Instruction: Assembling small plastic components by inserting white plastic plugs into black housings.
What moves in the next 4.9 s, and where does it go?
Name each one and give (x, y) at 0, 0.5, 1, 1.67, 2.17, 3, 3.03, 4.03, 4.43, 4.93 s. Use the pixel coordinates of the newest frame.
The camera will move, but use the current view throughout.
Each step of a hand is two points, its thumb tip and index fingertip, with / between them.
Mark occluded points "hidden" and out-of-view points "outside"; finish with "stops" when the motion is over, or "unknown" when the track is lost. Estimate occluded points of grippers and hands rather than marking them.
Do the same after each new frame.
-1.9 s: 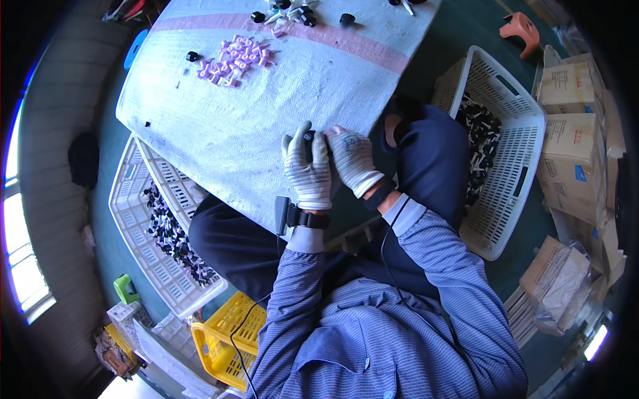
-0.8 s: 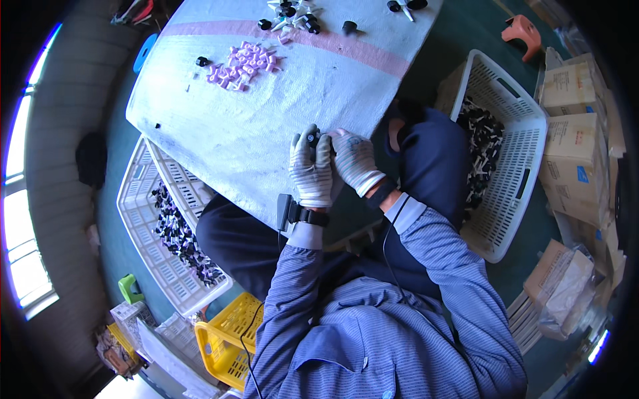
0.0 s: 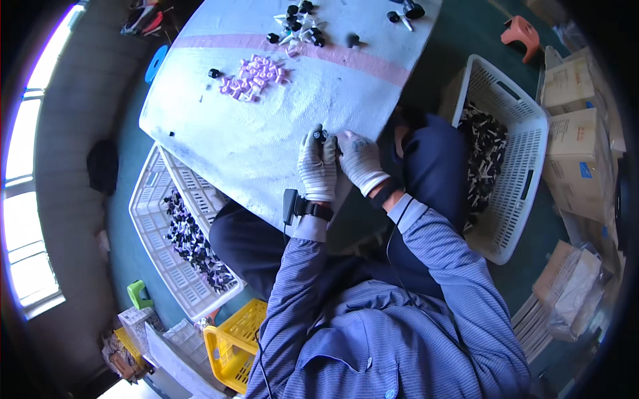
right hand: (337, 146)/(336, 140) (330, 146)/(331, 139) (333, 143)/(330, 138) (333, 142)/(331, 140) (334, 143)/(331, 140) (332, 136)/(333, 135) (333, 136)/(335, 136) (332, 144)/(331, 139) (321, 140)/(322, 135) (333, 142)/(328, 137)

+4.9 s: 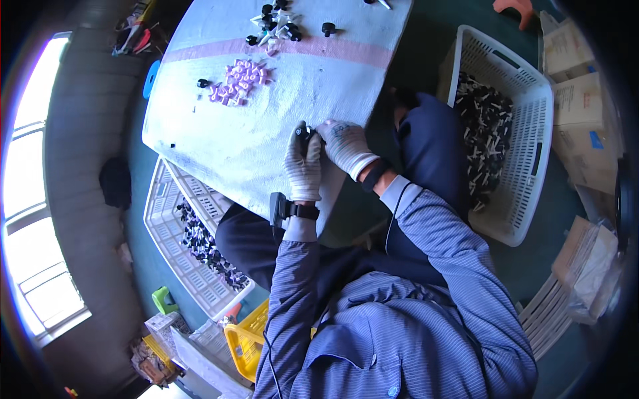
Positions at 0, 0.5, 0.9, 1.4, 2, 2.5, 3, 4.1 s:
black plastic housing: (304, 133) (303, 137) (294, 135) (306, 133) (280, 154) (287, 162) (281, 165) (345, 180)
white plastic plug: hidden hidden hidden hidden (295, 152) (295, 160) (297, 150) (381, 173)
left hand: (316, 138)/(305, 123) (312, 138)/(305, 127) (307, 138)/(291, 123) (317, 137)/(305, 122) (277, 156)/(284, 145) (273, 167)/(287, 157) (268, 172)/(282, 159) (334, 178)/(346, 178)
right hand: (326, 136)/(320, 131) (316, 142)/(321, 138) (308, 137)/(309, 131) (323, 138)/(320, 133) (307, 154)/(306, 149) (303, 160)/(302, 155) (311, 146)/(310, 142) (392, 173)/(396, 169)

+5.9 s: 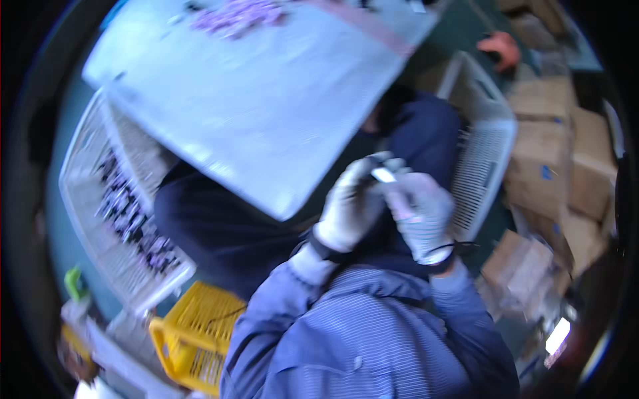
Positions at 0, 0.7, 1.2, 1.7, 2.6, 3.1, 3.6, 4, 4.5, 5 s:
black plastic housing: (372, 166) hidden hidden hidden hidden hidden (287, 78) (292, 88) hidden hidden
left hand: (366, 162)/(386, 158) (356, 185)/(365, 158) (312, 145)/(328, 131) (262, 36)/(269, 32) (247, 59)/(262, 55) (242, 59)/(258, 55) (304, 73)/(305, 66) (308, 84)/(313, 69) (334, 97)/(336, 76) (328, 95)/(334, 78)
right hand: (394, 184)/(399, 180) (382, 183)/(381, 174) (341, 152)/(343, 135) (301, 48)/(300, 37) (268, 78)/(272, 78) (262, 83)/(270, 84) (286, 98)/(283, 92) (293, 111)/(296, 108) (304, 117)/(307, 111) (311, 124)/(316, 117)

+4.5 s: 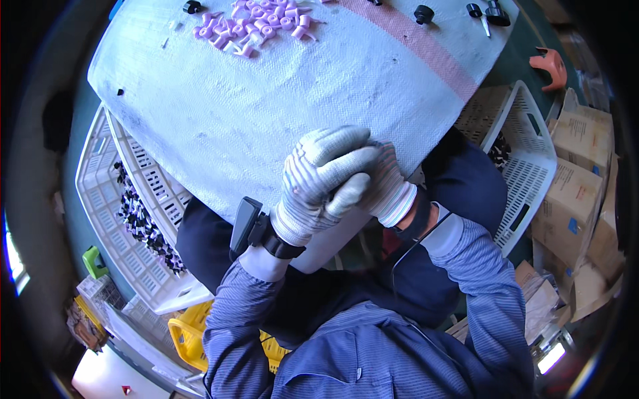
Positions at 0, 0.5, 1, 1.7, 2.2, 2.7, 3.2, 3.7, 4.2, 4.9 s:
left hand: (363, 181)/(369, 149) (356, 174)/(365, 150) (351, 164)/(364, 142) (314, 144)/(326, 124) (266, 134)/(283, 121) (263, 131)/(278, 118) (280, 139)/(294, 124) (272, 142)/(297, 116) (308, 142)/(320, 123) (318, 137)/(327, 116)
right hand: (325, 176)/(329, 166) (332, 182)/(339, 171) (337, 176)/(337, 161) (311, 170)/(314, 160) (302, 175)/(299, 164) (307, 171)/(314, 166) (298, 175)/(313, 173) (292, 172)/(306, 167) (306, 166)/(308, 155) (318, 151)/(317, 146)

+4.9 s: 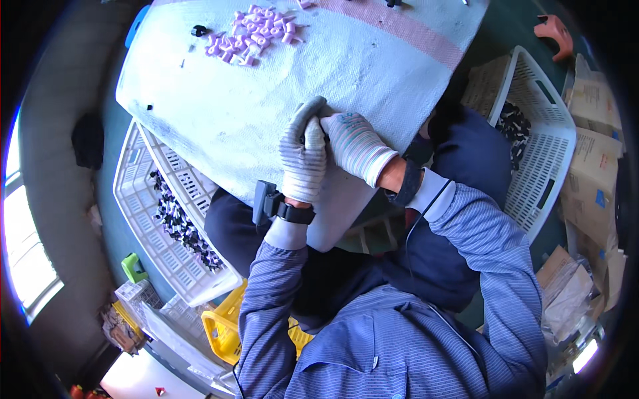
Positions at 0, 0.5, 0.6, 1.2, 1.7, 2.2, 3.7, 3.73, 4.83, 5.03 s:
black plastic housing: hidden hidden hidden hidden hidden (289, 99) (290, 133) (290, 134) (300, 132) (289, 133)
left hand: (314, 121)/(320, 103) (312, 107)/(320, 89) (322, 104)/(328, 86) (306, 107)/(299, 86) (278, 93)/(269, 64) (304, 90)/(293, 72) (295, 138)/(296, 116) (296, 138)/(297, 117) (305, 139)/(300, 120) (297, 138)/(292, 120)
right hand: (320, 135)/(319, 132) (323, 120)/(322, 118) (332, 120)/(332, 114) (328, 124)/(323, 112) (325, 113)/(327, 110) (330, 113)/(333, 110) (314, 146)/(312, 136) (315, 147)/(313, 137) (315, 144)/(313, 133) (339, 90)/(344, 83)

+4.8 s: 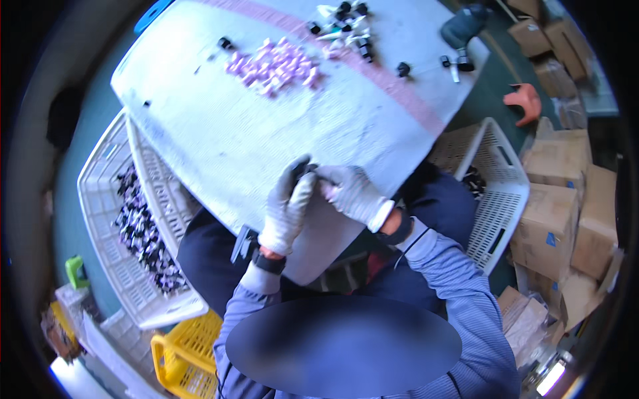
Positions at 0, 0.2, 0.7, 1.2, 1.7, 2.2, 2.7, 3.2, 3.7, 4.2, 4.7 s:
black plastic housing: (303, 171) (290, 169) (280, 172) (284, 176) (287, 175) (295, 176) (301, 181) (299, 183) hidden hidden hidden
white plastic plug: (312, 170) (304, 169) (285, 168) (290, 171) hidden hidden hidden hidden hidden hidden hidden
pink plastic nozzle: hidden (305, 82) (305, 82) (301, 78) (309, 96) (307, 157) (297, 182) (296, 187) hidden hidden hidden
left hand: (307, 178)/(302, 160) (299, 176)/(294, 158) (294, 177)/(285, 161) (298, 181)/(290, 165) (298, 181)/(289, 164) (303, 184)/(294, 163) (306, 189)/(300, 167) (308, 191)/(300, 168) (313, 191)/(311, 174) (316, 192)/(311, 186) (309, 186)/(303, 171)
right hand: (313, 184)/(310, 174) (343, 141)/(345, 134) (336, 87)/(339, 75) (303, 83)/(307, 76) (309, 98)/(313, 85) (312, 156)/(311, 145) (315, 182)/(301, 171) (309, 183)/(304, 174) (262, 173)/(271, 162) (270, 169)/(291, 167) (268, 152)/(282, 157)

